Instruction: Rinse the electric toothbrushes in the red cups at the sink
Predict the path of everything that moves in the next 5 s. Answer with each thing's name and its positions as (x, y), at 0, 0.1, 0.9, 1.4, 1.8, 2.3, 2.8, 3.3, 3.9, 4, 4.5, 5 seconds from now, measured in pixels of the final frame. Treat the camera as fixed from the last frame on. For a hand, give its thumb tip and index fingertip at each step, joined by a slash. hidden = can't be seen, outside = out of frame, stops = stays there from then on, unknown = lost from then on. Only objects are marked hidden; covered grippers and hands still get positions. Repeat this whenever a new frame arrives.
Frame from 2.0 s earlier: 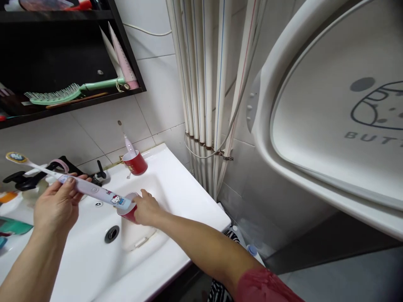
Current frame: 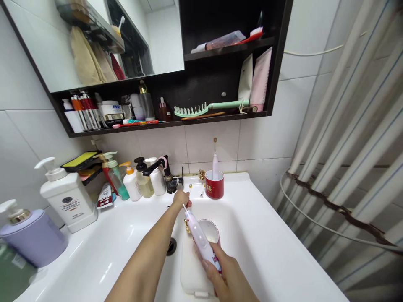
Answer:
red cup with gold handle: (210, 236) (210, 236) (210, 236) (210, 236) (210, 236) (210, 236) (210, 236) (210, 236) (212, 255) (215, 258) (249, 206) (239, 192)
pink electric toothbrush with cartoon print: (201, 239) (202, 238) (195, 259) (194, 256) (197, 254) (198, 256) (197, 256) (204, 250) (204, 222) (207, 224) (248, 180) (240, 171)
white toothbrush head: (202, 194) (202, 194) (174, 200) (171, 202) (177, 201) (178, 198) (179, 198) (192, 181) (199, 185) (203, 187) (247, 148) (241, 147)
left hand: (190, 191)/(189, 196) (192, 190)/(190, 194) (177, 205)/(177, 208) (177, 205)/(176, 210) (186, 208)/(186, 214) (187, 208)/(188, 214) (189, 207)/(190, 213) (189, 213)/(192, 213) (204, 262)/(211, 263) (208, 263)/(215, 263) (247, 205)/(249, 204) (221, 186)/(222, 181)
right hand: (204, 259)/(200, 255) (204, 258)/(201, 253) (199, 272)/(193, 255) (195, 269)/(192, 255) (197, 265)/(194, 259) (194, 265)/(193, 256) (194, 267)/(192, 257) (202, 239)/(197, 249) (204, 224)/(203, 226) (209, 222)/(207, 224) (246, 180)/(245, 179) (240, 171)/(240, 169)

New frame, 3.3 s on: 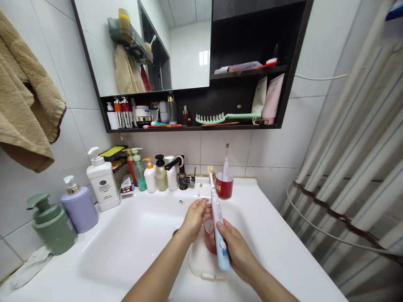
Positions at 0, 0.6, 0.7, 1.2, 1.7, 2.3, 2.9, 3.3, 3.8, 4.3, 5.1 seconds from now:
red cup with gold handle: (210, 237) (220, 244) (223, 246) (257, 206) (247, 194) stops
red cup with gold handle: (224, 186) (224, 186) (224, 186) (224, 186) (228, 186) (217, 234) (211, 233) stops
pink electric toothbrush with cartoon print: (219, 228) (216, 213) (218, 214) (257, 183) (250, 175) stops
pink and blue electric toothbrush: (226, 169) (226, 169) (226, 169) (226, 169) (227, 168) (211, 208) (210, 209) (215, 245) (207, 234) (208, 236) (207, 239)
white toothbrush head: (211, 176) (214, 182) (217, 184) (258, 155) (252, 153) stops
white toothbrush head with yellow bristles: (227, 150) (227, 150) (227, 150) (227, 150) (229, 150) (210, 178) (215, 173) (194, 194) (187, 196) stops
left hand: (207, 201)/(208, 202) (215, 244)/(221, 245) (219, 244)/(225, 245) (255, 203)/(257, 203) (232, 186)/(232, 182) (213, 234)/(216, 234) (202, 216)/(205, 213) (200, 205)/(202, 206) (195, 206)/(196, 206) stops
right hand: (218, 220)/(213, 228) (216, 214)/(215, 217) (221, 213)/(218, 215) (255, 182)/(254, 182) (250, 175)/(250, 174) (214, 209)/(214, 206) (210, 206)/(208, 200) (210, 237)/(203, 231) (205, 237)/(201, 231) (206, 236)/(200, 229) (205, 238)/(200, 239)

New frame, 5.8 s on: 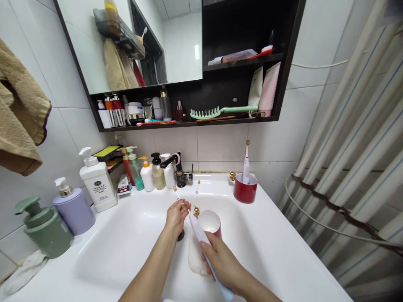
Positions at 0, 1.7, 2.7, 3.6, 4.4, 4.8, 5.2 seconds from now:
pink and blue electric toothbrush: (208, 250) (223, 234) (218, 236) (220, 238) (202, 245) (205, 241) (204, 240)
white toothbrush head with yellow bristles: (178, 195) (180, 228) hidden (196, 207) (183, 198) (189, 194) (191, 190)
left hand: (184, 200)/(185, 201) (181, 217)/(182, 213) (193, 226)/(193, 229) (198, 206)/(201, 210) (188, 199)/(190, 202) (195, 203)/(197, 206) (196, 201)/(198, 205)
right hand: (203, 242)/(198, 243) (217, 222)/(211, 217) (208, 227)/(209, 219) (210, 225)/(208, 223) (195, 244)/(194, 237) (198, 240)/(197, 232) (198, 238)/(196, 232)

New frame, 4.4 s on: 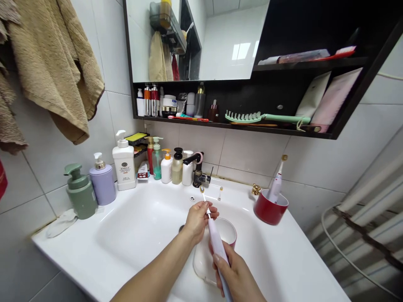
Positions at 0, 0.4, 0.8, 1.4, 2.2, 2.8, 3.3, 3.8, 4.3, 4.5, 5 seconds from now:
pink and blue electric toothbrush: (219, 254) (223, 251) (224, 250) (222, 254) (231, 253) (227, 253) (227, 252) (227, 253) (227, 257) stops
white toothbrush head with yellow bristles: (205, 199) (212, 197) (215, 193) (213, 194) (223, 192) (215, 192) (216, 193) (216, 192) (221, 192) (221, 191) (218, 192)
left hand: (210, 202)/(211, 205) (218, 207)/(219, 211) (221, 206)/(221, 211) (221, 205)/(221, 210) (230, 202)/(230, 207) (222, 202)/(223, 205) (225, 202)/(224, 206) (222, 201)/(224, 205) (224, 202)/(225, 205) stops
right hand: (213, 251)/(210, 242) (216, 248)/(214, 238) (218, 246)/(214, 238) (217, 243)/(212, 236) (224, 243)/(220, 232) (222, 243)/(216, 235) (221, 243)/(215, 235) (223, 241)/(217, 238) (225, 240)/(219, 246) (224, 241)/(217, 241) (224, 241)/(217, 233)

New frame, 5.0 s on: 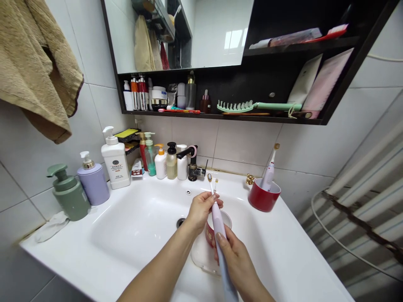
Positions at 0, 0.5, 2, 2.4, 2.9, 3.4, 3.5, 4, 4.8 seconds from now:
left hand: (218, 195)/(219, 197) (221, 197)/(217, 196) (215, 194)/(210, 195) (214, 194)/(210, 196) (215, 193)/(216, 198) (219, 192)/(220, 198) (219, 193)/(220, 198) (218, 193)/(217, 200) (217, 193)/(222, 203)
right hand: (218, 231)/(211, 224) (218, 231)/(214, 221) (218, 232)/(210, 230) (216, 231)/(211, 234) (214, 234)/(211, 238) (216, 234)/(213, 225) (216, 234)/(212, 223) (214, 234)/(209, 226) (223, 230)/(218, 242)

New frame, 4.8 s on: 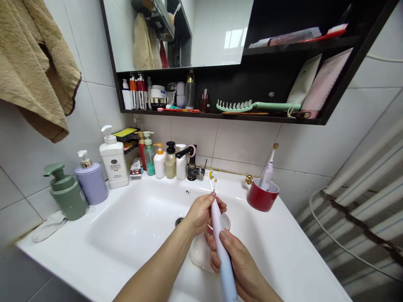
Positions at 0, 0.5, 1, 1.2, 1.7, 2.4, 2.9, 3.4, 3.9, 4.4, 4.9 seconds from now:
pink and blue electric toothbrush: (222, 248) (222, 248) (223, 246) (221, 247) (254, 234) (260, 243) (256, 225) (256, 233) (254, 247) (255, 248) (252, 241)
white toothbrush head with yellow bristles: (211, 181) (212, 181) (214, 181) (211, 183) (271, 176) (303, 196) (312, 201) (293, 199) (300, 203) (297, 202) (295, 203)
left hand: (215, 192)/(220, 202) (216, 194)/(220, 204) (216, 193)/(219, 198) (218, 195)/(218, 199) (255, 234)/(255, 234) (262, 244)/(262, 246) (249, 241)/(248, 235) (258, 254)/(255, 246) (263, 268)/(261, 259) (263, 264)/(258, 258) (260, 262)/(257, 255)
right hand: (221, 229)/(216, 242) (219, 230)/(214, 242) (217, 231)/(211, 229) (216, 233)/(209, 232) (268, 210)/(257, 201) (295, 206)/(285, 208) (293, 207)/(279, 205) (284, 209)/(272, 211) (290, 206)/(279, 212) (287, 207)/(277, 214) (283, 207)/(274, 212)

